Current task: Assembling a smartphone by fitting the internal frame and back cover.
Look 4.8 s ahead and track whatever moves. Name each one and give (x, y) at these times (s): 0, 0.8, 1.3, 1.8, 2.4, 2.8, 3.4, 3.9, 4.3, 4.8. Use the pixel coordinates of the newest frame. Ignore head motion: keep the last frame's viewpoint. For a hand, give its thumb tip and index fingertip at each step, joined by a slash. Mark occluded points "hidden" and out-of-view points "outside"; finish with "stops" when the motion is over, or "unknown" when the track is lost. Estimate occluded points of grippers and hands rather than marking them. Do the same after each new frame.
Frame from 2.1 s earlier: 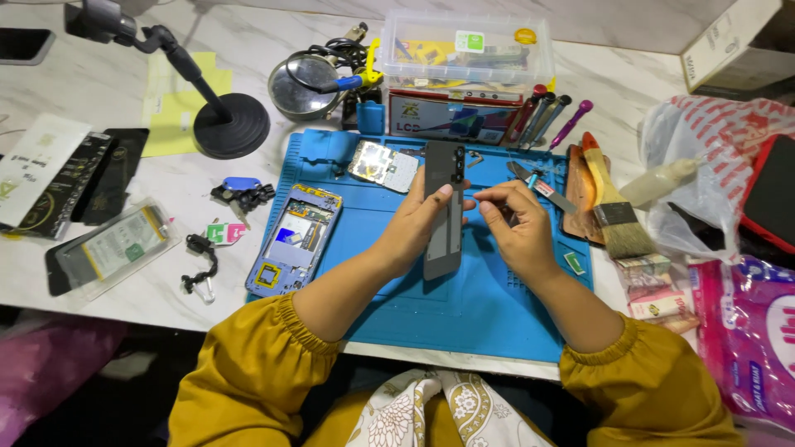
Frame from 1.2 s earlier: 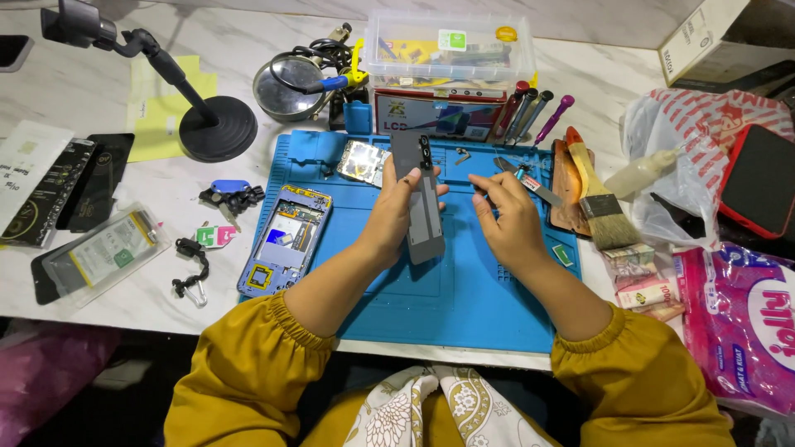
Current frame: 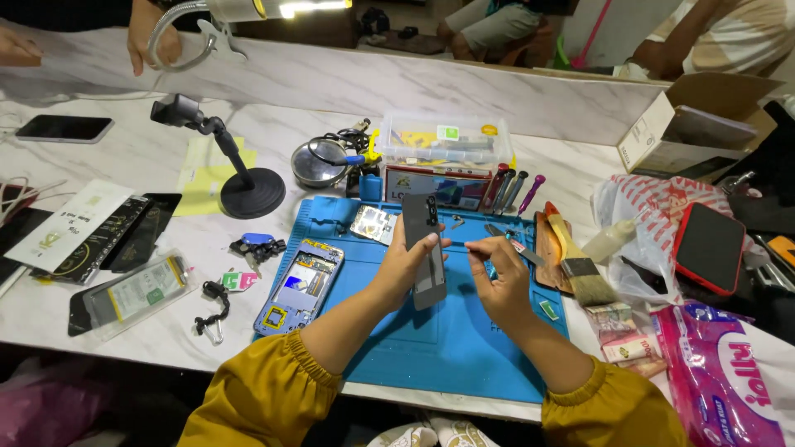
gray phone back cover: (424, 251) (428, 255) (434, 259) stops
left hand: (435, 234)/(425, 209) (430, 233)/(429, 212) (429, 234)/(437, 215) (426, 233)/(441, 215) stops
right hand: (473, 252)/(465, 246) (472, 255)/(464, 251) (477, 250)/(476, 266) (478, 246)/(469, 241) (474, 248)/(477, 247) stops

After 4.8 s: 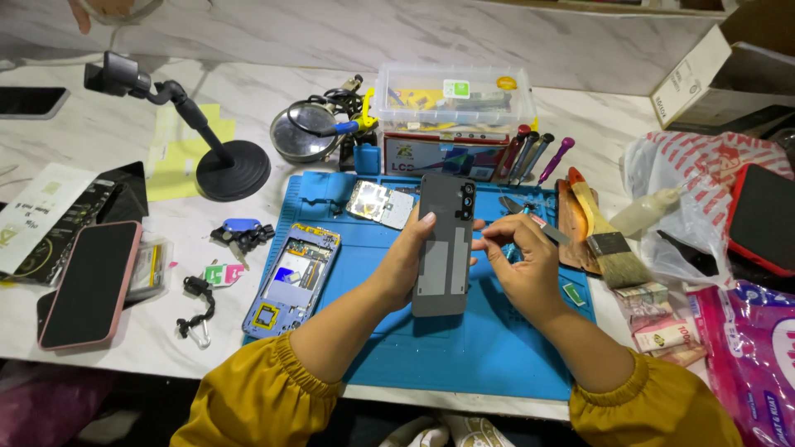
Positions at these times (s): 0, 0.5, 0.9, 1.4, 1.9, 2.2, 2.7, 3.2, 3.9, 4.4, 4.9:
left hand: (436, 216)/(450, 189) (437, 213)/(451, 186) (435, 217)/(449, 191) (434, 216)/(449, 190) (435, 215)/(449, 188) (433, 216)/(447, 189) (432, 218)/(447, 192) (433, 218)/(448, 193) (420, 212)/(459, 199) (416, 209)/(470, 208) (421, 211)/(480, 221)
right hand: (484, 232)/(486, 234) (487, 231)/(486, 233) (485, 234)/(485, 235) (487, 232)/(485, 230) (486, 230)/(484, 231) (485, 231)/(483, 229) (484, 232)/(483, 232) (489, 231)/(485, 231) (491, 238)/(491, 248) (507, 224)/(494, 216) (518, 223)/(513, 209)

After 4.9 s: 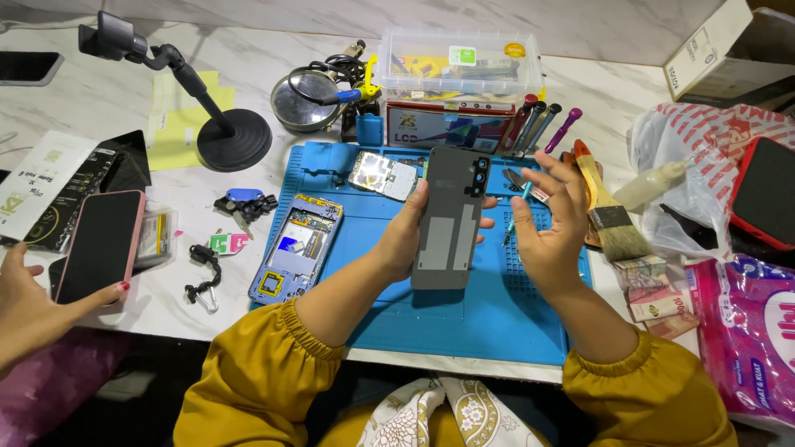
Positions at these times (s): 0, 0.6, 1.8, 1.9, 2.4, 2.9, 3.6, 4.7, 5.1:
gray phone back cover: (451, 217) (465, 230) (461, 226) (460, 225) (464, 229) (457, 225) (457, 226) (432, 206) (450, 230)
left hand: (426, 179)/(486, 191) (458, 215)/(489, 185) (451, 213)/(479, 180) (449, 212)/(476, 177) (452, 210)/(477, 179) (436, 187)/(490, 201) (433, 190)/(484, 213) (392, 164)/(471, 188) (412, 183)/(478, 183)
right hand: (525, 193)/(519, 179) (490, 210)/(496, 213) (501, 205)/(502, 213) (502, 204)/(497, 201) (494, 221)/(503, 210) (545, 183)/(537, 198) (451, 311)/(430, 231) (438, 322)/(414, 262) (508, 212)/(522, 157)

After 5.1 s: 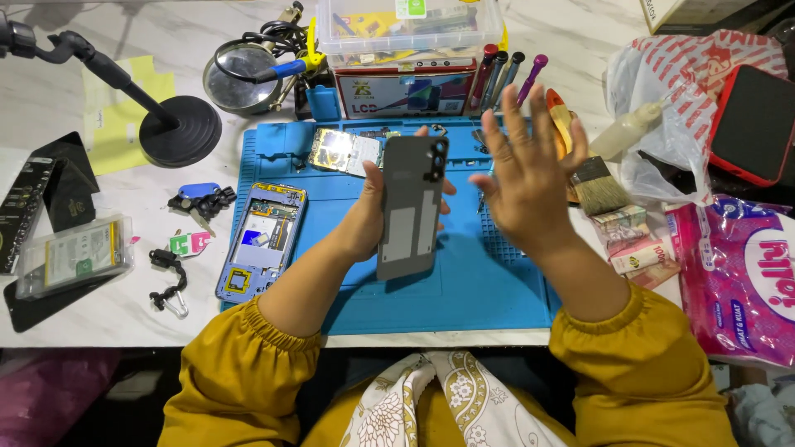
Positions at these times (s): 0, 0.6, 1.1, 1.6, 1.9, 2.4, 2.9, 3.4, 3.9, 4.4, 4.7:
gray phone back cover: (411, 206) (322, 151) (326, 150) (326, 154) (326, 153) (300, 152) (307, 155) (310, 154) (313, 152) (319, 154) (332, 156)
green sticker tab: (545, 226) (545, 226) (545, 226) (545, 226) (545, 226) (556, 239) (510, 206) (468, 177) (431, 150) stops
green and pink sticker tab: (503, 220) (502, 223) (516, 235) (529, 246) (580, 194) hidden hidden hidden (453, 143) stops
left hand: (360, 160)/(438, 150) (250, 137)/(343, 103) (261, 141)/(348, 108) (257, 139)/(354, 110) (260, 139)/(348, 115) (231, 144)/(320, 111) (242, 143)/(328, 111) (246, 137)/(331, 110) (248, 136)/(333, 109) (256, 140)/(337, 115) (269, 145)/(352, 120)
right hand: (473, 178)/(481, 117) (503, 224)/(502, 213) (530, 256)/(532, 237) (529, 261)/(529, 242) (569, 207)/(572, 195) (541, 241)/(541, 228) (443, 216)/(431, 202) (421, 165)/(427, 160) (444, 130)/(446, 123) (525, 435)/outside outside

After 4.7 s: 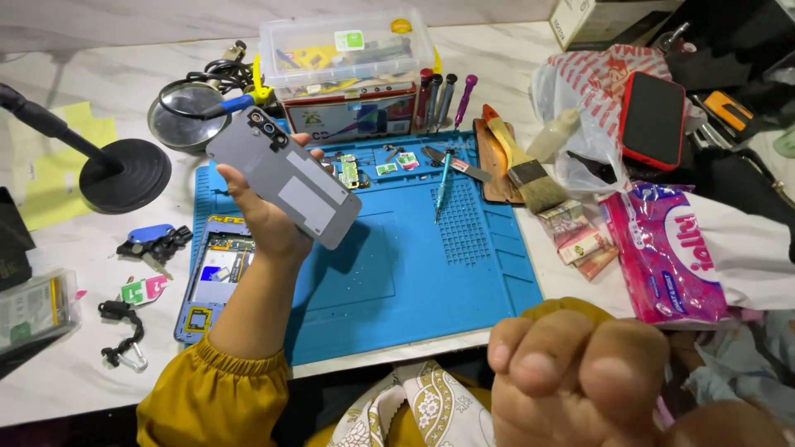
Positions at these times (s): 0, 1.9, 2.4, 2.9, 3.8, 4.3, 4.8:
gray phone back cover: (284, 176) (280, 176) (308, 187) (333, 198) (330, 208) (328, 227) (311, 210)
white tissue: (749, 255) (749, 255) (749, 255) (664, 255) (348, 225) (281, 211) (352, 245)
left hand: (219, 171)/(301, 141) (223, 169)/(306, 137) (247, 162)/(333, 147) (272, 158)/(361, 155) (248, 164)/(324, 123) (240, 157)/(317, 122) (227, 146)/(285, 110)

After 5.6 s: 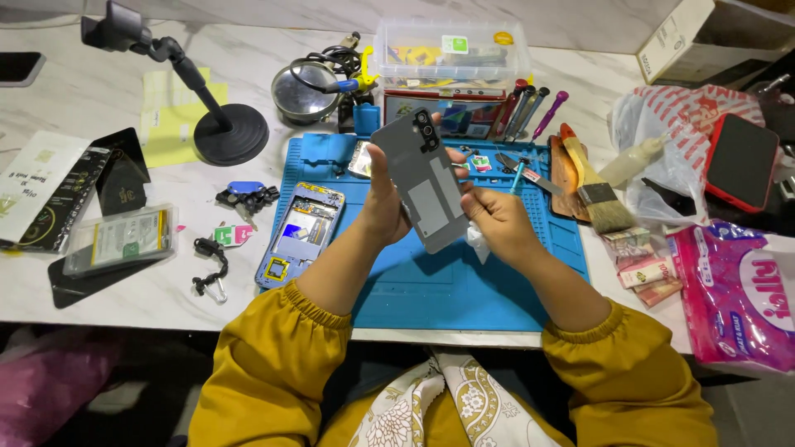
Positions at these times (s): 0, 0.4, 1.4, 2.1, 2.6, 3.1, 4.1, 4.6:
gray phone back cover: (421, 180) (402, 172) hidden hidden (438, 176) (420, 176) (422, 180) hidden
white tissue: (478, 242) hidden hidden hidden (566, 200) (566, 200) (566, 200) hidden
left hand: (362, 146)/(437, 117) (345, 137)/(411, 110) unknown
right hand: (456, 194)/(457, 218) (526, 160)/(541, 166) unknown

